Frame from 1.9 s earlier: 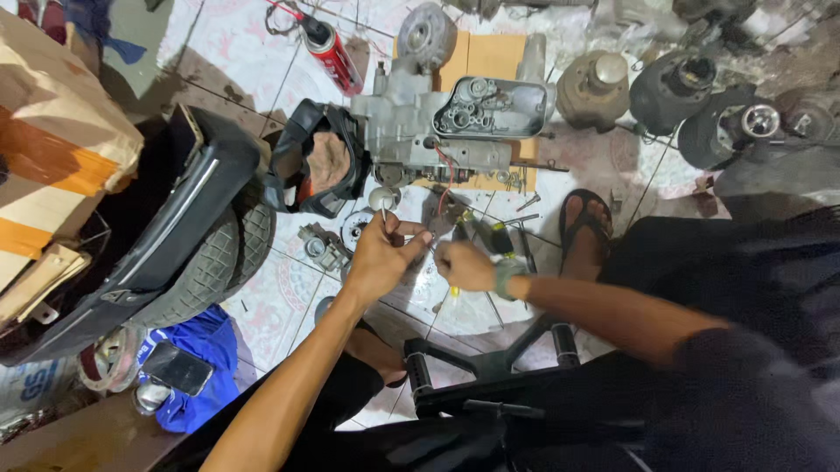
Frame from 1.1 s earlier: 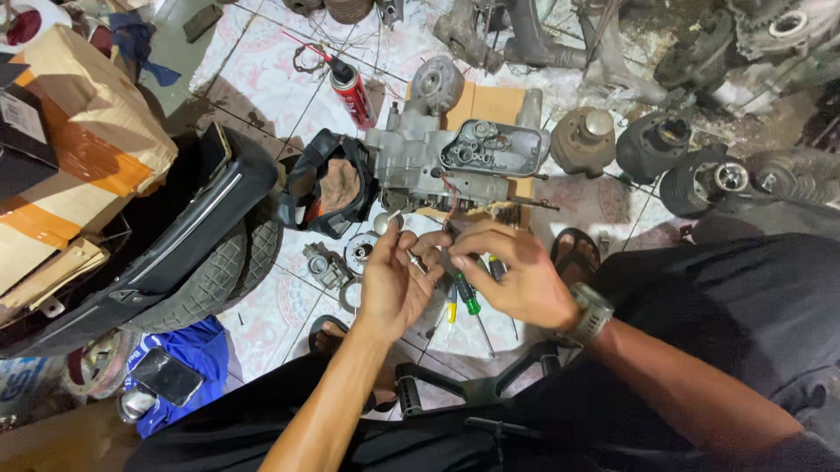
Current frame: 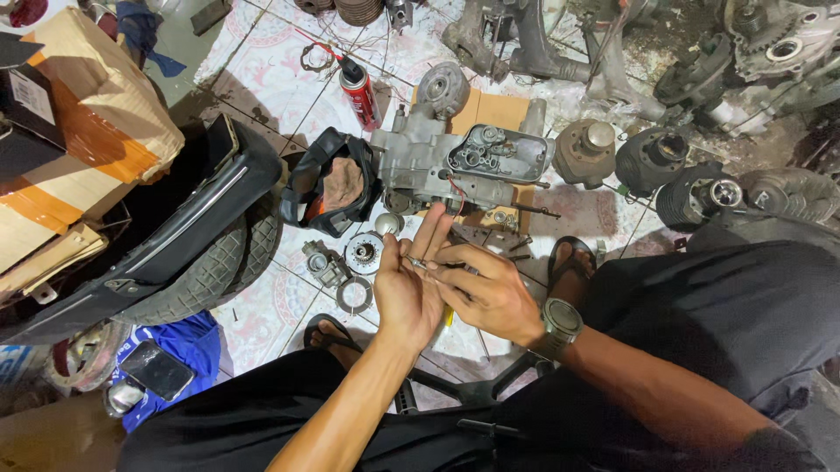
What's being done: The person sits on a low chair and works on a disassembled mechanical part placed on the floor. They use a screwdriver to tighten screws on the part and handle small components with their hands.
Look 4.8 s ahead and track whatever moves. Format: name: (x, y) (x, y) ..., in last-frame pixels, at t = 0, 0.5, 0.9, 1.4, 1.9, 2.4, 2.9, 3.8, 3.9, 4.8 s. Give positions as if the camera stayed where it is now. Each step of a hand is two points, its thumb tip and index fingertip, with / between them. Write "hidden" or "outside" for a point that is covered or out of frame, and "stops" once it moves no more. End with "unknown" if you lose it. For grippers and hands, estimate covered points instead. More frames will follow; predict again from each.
L-shaped metal hex key: (408, 260) (392, 250) (421, 215) (420, 195) (441, 179) (465, 137) (475, 127) (486, 114) (486, 115) (481, 125)
small silver bolt: (423, 264) (431, 245) (436, 208) (451, 179) (476, 159) hidden hidden hidden hidden hidden
left hand: (389, 235)/(410, 250) (409, 236)/(424, 193) (408, 217)/(439, 199) (432, 189)/(445, 142) (460, 168)/(470, 119) (457, 122)/(469, 85) (481, 113)/(475, 104) (453, 144)/(482, 130) (453, 144)/(481, 132) (455, 137)/(478, 128)
right hand: (434, 276)/(436, 280) (441, 244)/(441, 243) (454, 207)/(450, 202) (470, 176)/(470, 168) (489, 148)/(480, 144) (477, 139)/(472, 117) (476, 126)/(468, 105) (488, 120)/(481, 113) (486, 124)/(480, 119) (479, 142)/(476, 134)

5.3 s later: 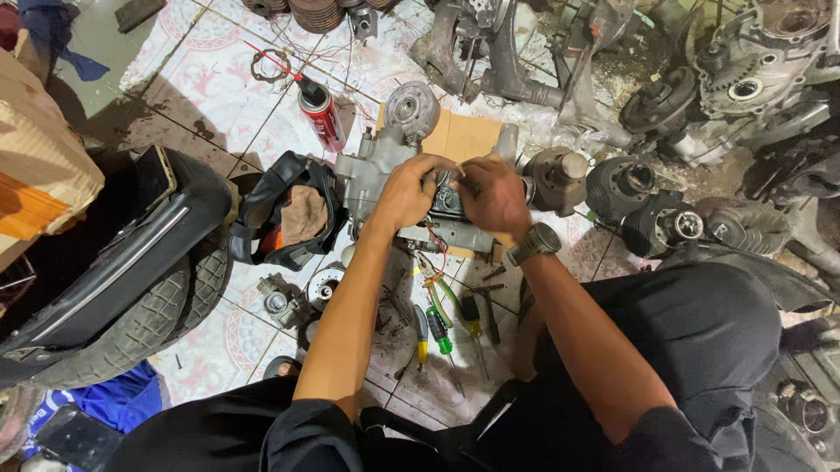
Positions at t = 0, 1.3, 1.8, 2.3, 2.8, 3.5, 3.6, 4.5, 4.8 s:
left hand: (434, 173)/(457, 166) (450, 190)/(450, 177) (430, 176)/(447, 173) (446, 183)/(456, 179) (451, 184)/(455, 179) (451, 187)/(455, 177) (450, 186)/(453, 177) (434, 178)/(451, 178) (431, 178)/(451, 179)

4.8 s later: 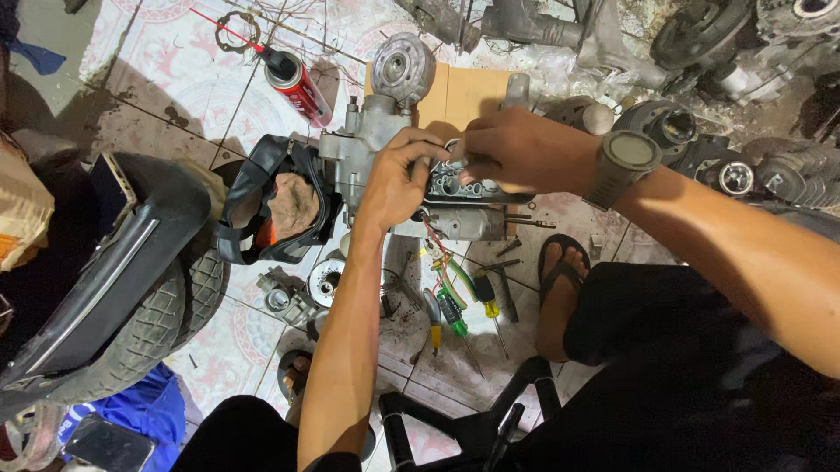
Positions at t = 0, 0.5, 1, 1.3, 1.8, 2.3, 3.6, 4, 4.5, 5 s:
L-shaped metal hex key: (455, 160) (448, 144) (449, 149) (453, 160) (454, 143) hidden hidden hidden hidden hidden
left hand: (424, 160)/(447, 159) (438, 162)/(448, 154) (432, 157)/(445, 148) (456, 173)/(453, 152) (453, 163)/(455, 159) (444, 165)/(449, 151) (454, 172)/(453, 159) (457, 170)/(455, 161) (461, 170)/(460, 162) (456, 165)/(460, 160)
right hand: (464, 177)/(470, 163) (453, 161)/(470, 157) (446, 158)/(471, 158) (461, 131)/(465, 137) (480, 163)/(461, 150) (451, 153)/(457, 158) (464, 158)/(478, 168) (461, 160)/(477, 167) (483, 152)/(485, 153) (496, 165)/(475, 161)

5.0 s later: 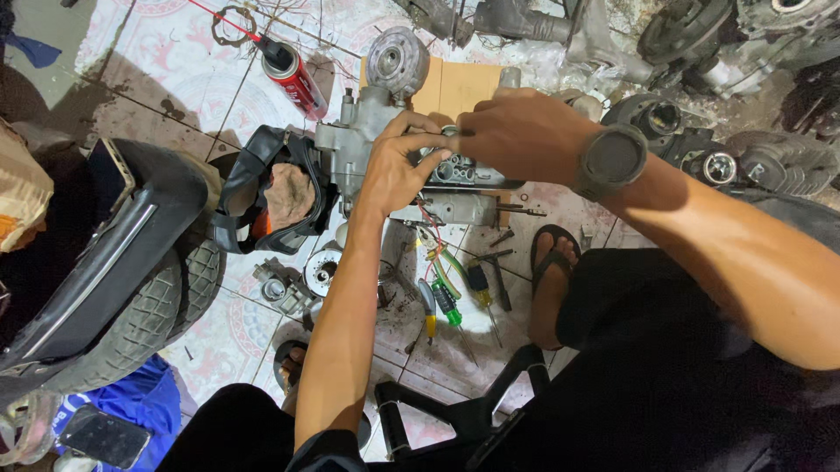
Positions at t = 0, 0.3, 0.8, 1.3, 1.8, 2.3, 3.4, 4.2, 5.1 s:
left hand: (447, 150)/(452, 144) (450, 160)/(451, 141) (440, 157)/(447, 140) (443, 155)/(445, 144) (446, 155)/(446, 143) (437, 159)/(444, 141) (418, 155)/(436, 146) (420, 158)/(439, 140) (443, 153)/(449, 148)
right hand: (487, 149)/(466, 145) (469, 147)/(485, 158) (462, 132)/(471, 141) (463, 160)/(484, 160) (448, 133)/(464, 147) (468, 141)/(489, 143) (470, 155)/(482, 150) (447, 133)/(471, 136) (480, 149)/(470, 149)

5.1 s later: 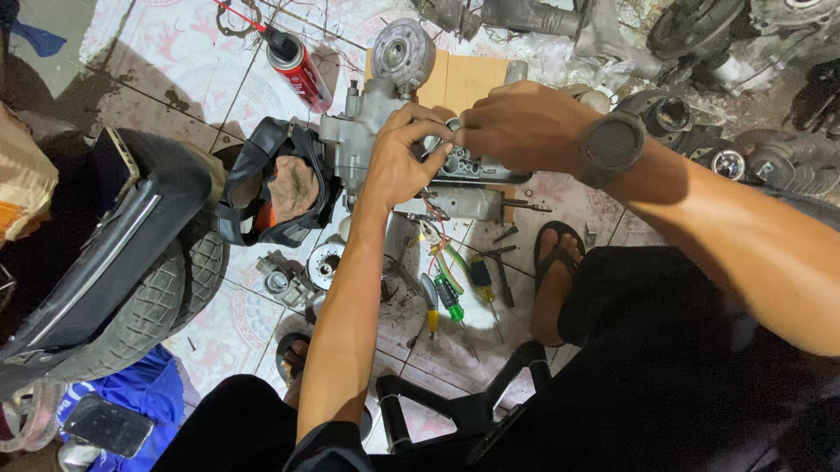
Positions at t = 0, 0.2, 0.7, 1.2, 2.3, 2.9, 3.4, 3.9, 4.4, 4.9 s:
L-shaped metal hex key: hidden hidden hidden (532, 153) (555, 266) (545, 248) (549, 226) (603, 137) (584, 133) (568, 129)
left hand: (448, 145)/(454, 140) (461, 146)/(454, 132) (456, 140)/(446, 128) (325, 221)/(342, 220) (408, 302)/(410, 300) (436, 278)/(437, 274) (427, 258)/(434, 269) (527, 265)/(535, 267) (517, 161)/(514, 151) (502, 162)/(502, 139)
right hand: (485, 141)/(475, 141) (467, 140)/(465, 135) (455, 127)/(470, 135) (526, 156)/(527, 168) (555, 262)/(566, 264) (538, 255)/(555, 241) (547, 224)/(556, 220) (612, 145)/(620, 128) (605, 115)/(609, 102) (587, 116)/(593, 104)

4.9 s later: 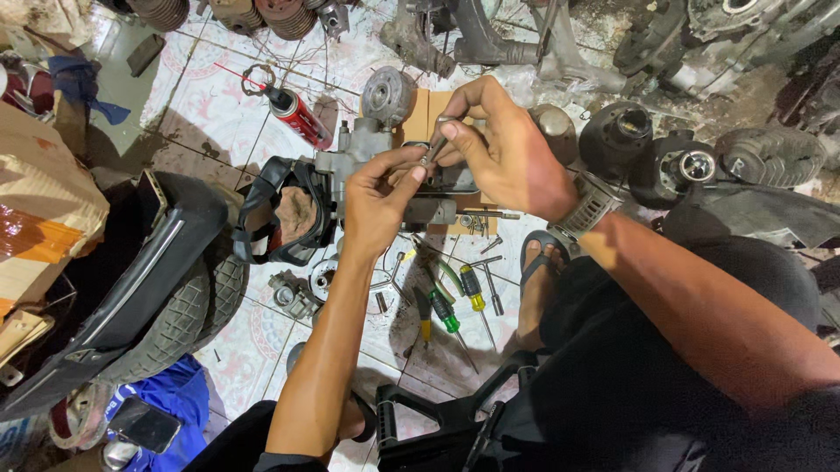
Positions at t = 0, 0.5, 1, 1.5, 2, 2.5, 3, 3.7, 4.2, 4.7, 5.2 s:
left hand: (421, 172)/(421, 154) (418, 166)/(416, 157) (429, 157)/(426, 143) (435, 145)/(436, 135) (435, 144)/(434, 138) (431, 148)/(432, 140) (416, 147)/(434, 137) (433, 147)/(419, 149) (437, 156)/(434, 141) (430, 170)/(422, 140) (423, 164)/(423, 144)
right hand: (446, 127)/(452, 118) (437, 136)/(445, 126) (440, 121)/(443, 115) (442, 125)/(442, 114) (441, 130)/(439, 119) (449, 135)/(451, 127) (438, 134)/(446, 129) (434, 131)/(433, 134) (425, 136)/(447, 145) (423, 127)/(430, 124) (434, 137)/(459, 133)

